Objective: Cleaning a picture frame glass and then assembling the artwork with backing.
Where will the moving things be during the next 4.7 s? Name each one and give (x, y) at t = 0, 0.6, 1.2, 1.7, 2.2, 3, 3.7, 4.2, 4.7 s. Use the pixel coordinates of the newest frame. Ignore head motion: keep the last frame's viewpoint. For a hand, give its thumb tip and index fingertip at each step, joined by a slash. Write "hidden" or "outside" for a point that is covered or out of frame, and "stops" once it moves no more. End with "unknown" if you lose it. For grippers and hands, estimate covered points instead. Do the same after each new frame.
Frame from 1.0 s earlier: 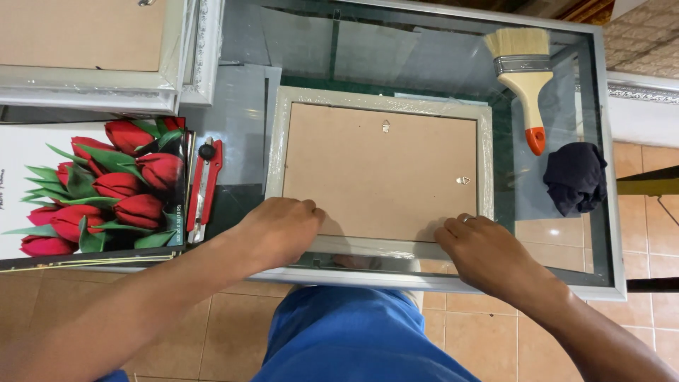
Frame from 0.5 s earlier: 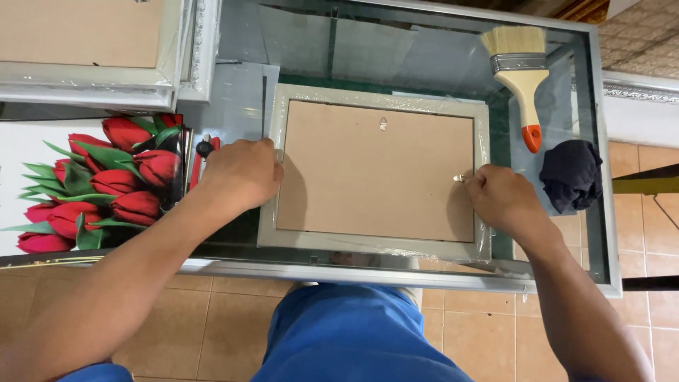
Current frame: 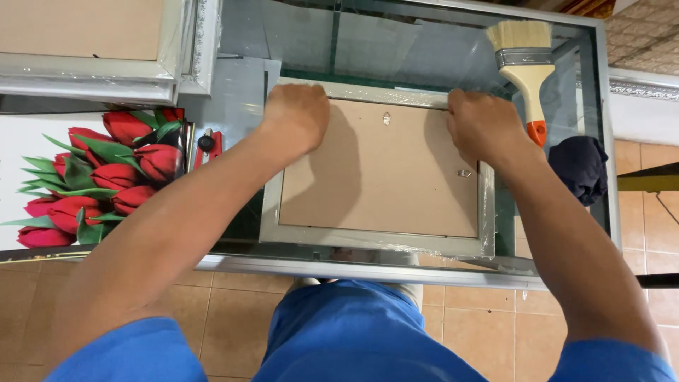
white ornate picture frame with night-time Capitol print: (381, 168) (385, 165) (387, 144) (415, 130) (402, 158) (382, 121) (386, 123) (162, 30) outside
left hand: (309, 105)/(309, 113) (325, 92)/(322, 93) (295, 157)/(254, 129) (284, 89)/(258, 100) (245, 96)/(242, 129) (305, 114)/(262, 70) (371, 225)/(368, 236) (127, 134)/(134, 121) outside
right hand: (458, 114)/(462, 116) (457, 114)/(466, 105) (477, 168)/(512, 145) (535, 132)/(612, 123) (561, 140)/(591, 142) (521, 162)/(496, 151) (521, 157)/(494, 147) (528, 274)/(478, 227) (466, 260)/(454, 252)

